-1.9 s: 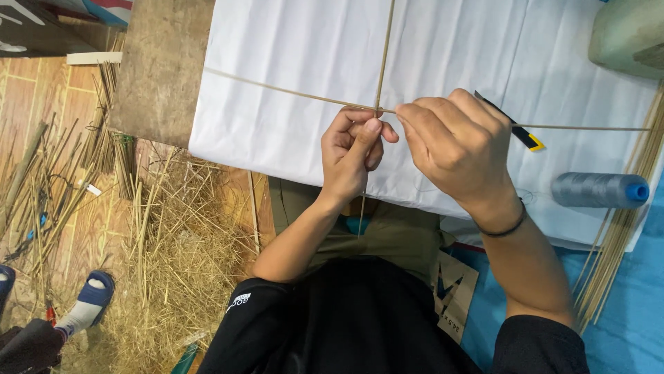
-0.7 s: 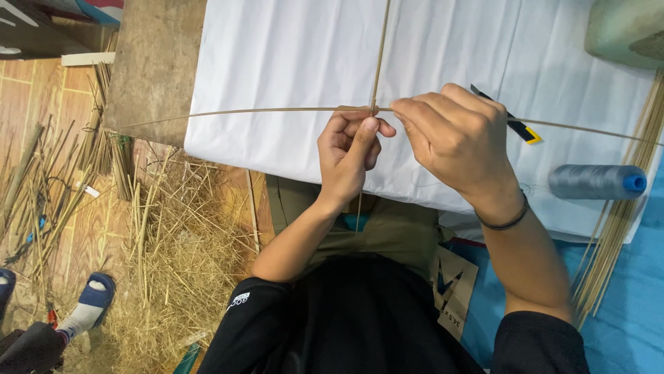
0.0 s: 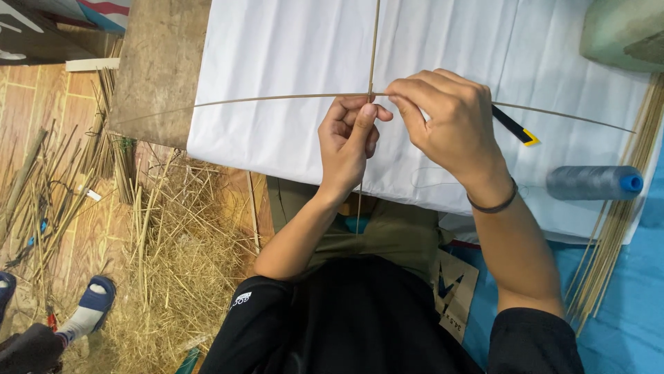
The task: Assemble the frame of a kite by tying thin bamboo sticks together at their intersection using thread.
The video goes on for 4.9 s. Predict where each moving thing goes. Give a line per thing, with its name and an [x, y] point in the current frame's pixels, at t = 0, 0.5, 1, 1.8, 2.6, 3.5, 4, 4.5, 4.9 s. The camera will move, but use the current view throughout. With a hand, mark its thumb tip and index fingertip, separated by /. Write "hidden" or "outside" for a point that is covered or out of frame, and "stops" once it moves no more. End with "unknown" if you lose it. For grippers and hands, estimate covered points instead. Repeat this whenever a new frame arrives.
right hand: [393, 92]/[392, 92] [393, 95]/[395, 97] [395, 97]/[395, 98] [396, 103]/[398, 99] [396, 102]/[397, 101] [397, 100]/[402, 104] [398, 99]/[398, 102] [402, 101]/[391, 98] [395, 98]/[388, 96]

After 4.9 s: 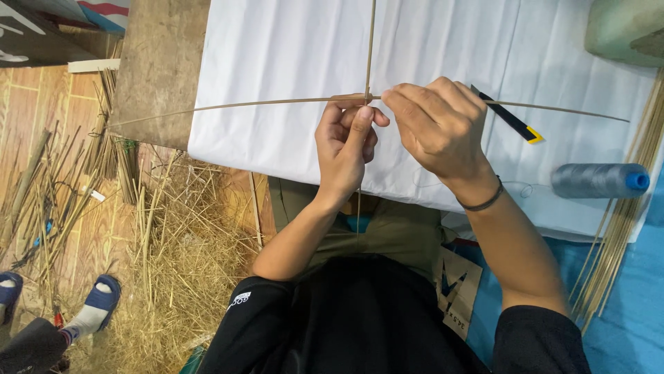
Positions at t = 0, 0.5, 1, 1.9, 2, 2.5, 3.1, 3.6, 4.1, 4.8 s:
straight bamboo stick: [367, 98] [363, 98] [361, 98] [331, 78] [318, 73] [299, 95] [336, 105] [338, 105] [328, 89] [317, 106]
curved thin bamboo stick: [369, 98] [369, 98] [365, 99] [335, 54] [320, 40] [345, 37] [385, 86] [375, 87] [376, 37] [333, 39]
left hand: [366, 109]/[369, 103] [363, 108]/[365, 101] [359, 110]/[361, 102] [329, 74]/[327, 65] [316, 61]/[314, 52] [289, 56]/[284, 53] [341, 101]/[333, 98] [343, 107]/[335, 104] [329, 71]/[322, 62] [328, 74]/[324, 70]
right hand: [395, 97]/[387, 95] [394, 96]/[385, 95] [381, 101]/[388, 71] [362, 168]/[371, 147] [354, 176]/[362, 150] [380, 171]/[387, 166] [454, 85]/[441, 87] [444, 87]/[434, 86] [432, 51]/[423, 38] [454, 150]/[457, 137]

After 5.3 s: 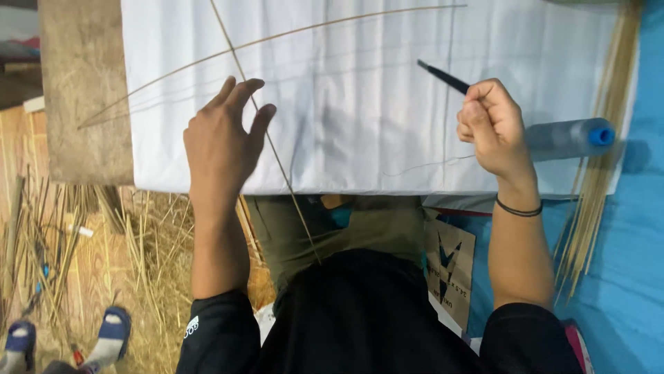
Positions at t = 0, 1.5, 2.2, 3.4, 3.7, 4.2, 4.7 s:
straight bamboo stick: [259, 112] [219, 103] [273, 116] [224, 113] [197, 93] [159, 66] [260, 96]
curved thin bamboo stick: [265, 39] [229, 53] [256, 52] [308, 37] [303, 54] [277, 59] [258, 63]
piece of thin gray thread: [469, 102] [472, 24] hidden hidden [555, 68] [515, 50] [535, 65]
left hand: [283, 104]/[270, 83] [278, 91]/[242, 56] [270, 93]/[242, 52] [220, 83]/[200, 57] [195, 73]/[180, 46] [153, 36]/[129, 0] [257, 97]/[256, 76]
right hand: [466, 103]/[465, 107] [471, 27]/[471, 34] [405, 79]/[415, 43] [610, 90]/[610, 114] [578, 49]/[566, 64] [523, 32]/[521, 36] [539, 63]/[541, 68]

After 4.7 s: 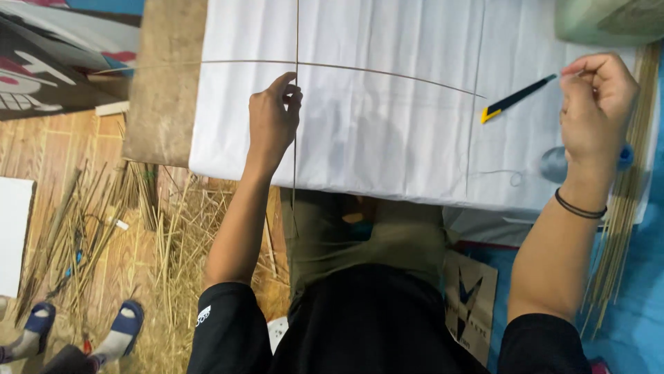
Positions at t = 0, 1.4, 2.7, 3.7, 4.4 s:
straight bamboo stick: [297, 93] [291, 113] [291, 113] [270, 105] [299, 130]
curved thin bamboo stick: [299, 63] [295, 68] [304, 74] [277, 69] [321, 132]
piece of thin gray thread: [563, 75] [502, 73] [453, 64] hidden [467, 119]
left hand: [294, 95]/[295, 75] [410, 110]/[405, 89] [440, 93]/[452, 76] [267, 79]/[250, 71] [296, 135]/[279, 157]
right hand: [564, 76]/[566, 81] [508, 89]/[500, 86] [461, 98]/[461, 102] [523, 101]/[520, 94] [581, 76]/[564, 36]

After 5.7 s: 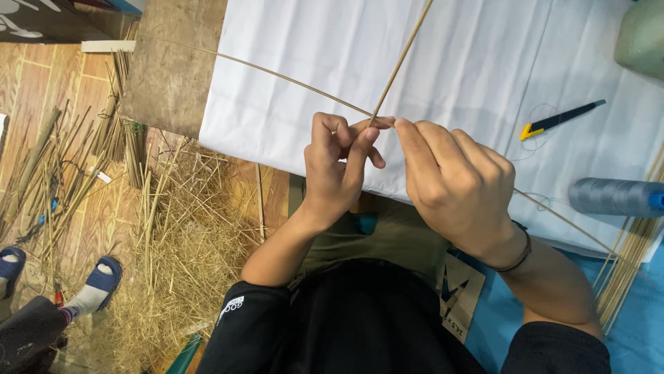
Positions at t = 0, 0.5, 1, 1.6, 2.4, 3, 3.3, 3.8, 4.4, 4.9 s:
straight bamboo stick: [368, 129] [359, 115] [350, 113] [197, 96] [354, 133] [382, 156] [373, 171] [252, 128] [309, 105] [322, 108]
curved thin bamboo stick: [392, 123] [398, 118] [411, 124] [458, 70] [435, 49] [435, 49] [435, 49] [435, 49] [435, 49] [430, 43]
left hand: [371, 128]/[345, 137] [362, 112]/[343, 115] [356, 110]/[348, 108] [198, 79]/[200, 83] [354, 134]/[335, 142] [378, 157]/[358, 167] [367, 171]/[353, 174] [262, 137]/[265, 122] [305, 98]/[305, 78] [317, 111]/[317, 78]
right hand: [415, 136]/[405, 119] [425, 133]/[413, 115] [427, 131]/[418, 121] [515, 77]/[512, 75] [362, 130]/[353, 119] [472, 82]/[458, 85] [520, 90]/[497, 96] [529, 239]/[537, 254] [515, 134]/[518, 132] [480, 54]/[481, 39]

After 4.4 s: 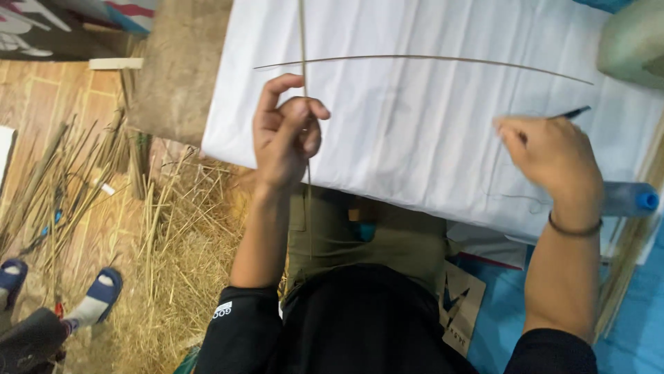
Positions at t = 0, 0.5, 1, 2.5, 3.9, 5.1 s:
straight bamboo stick: [306, 109] [317, 112] [340, 124] [356, 130] [347, 107] [322, 104]
curved thin bamboo stick: [425, 57] [420, 50] outside [319, 102] [369, 114] [362, 107]
left hand: [302, 102]/[302, 83] [313, 115]/[313, 84] [337, 131]/[341, 103] [353, 140]/[357, 119] [347, 108]/[352, 109] [322, 100]/[326, 99]
right hand: [506, 133]/[508, 132] [469, 60]/[469, 45] [534, 33]/[530, 24] [417, 130]/[395, 115] [552, 208]/[543, 196] outside/[649, 248]

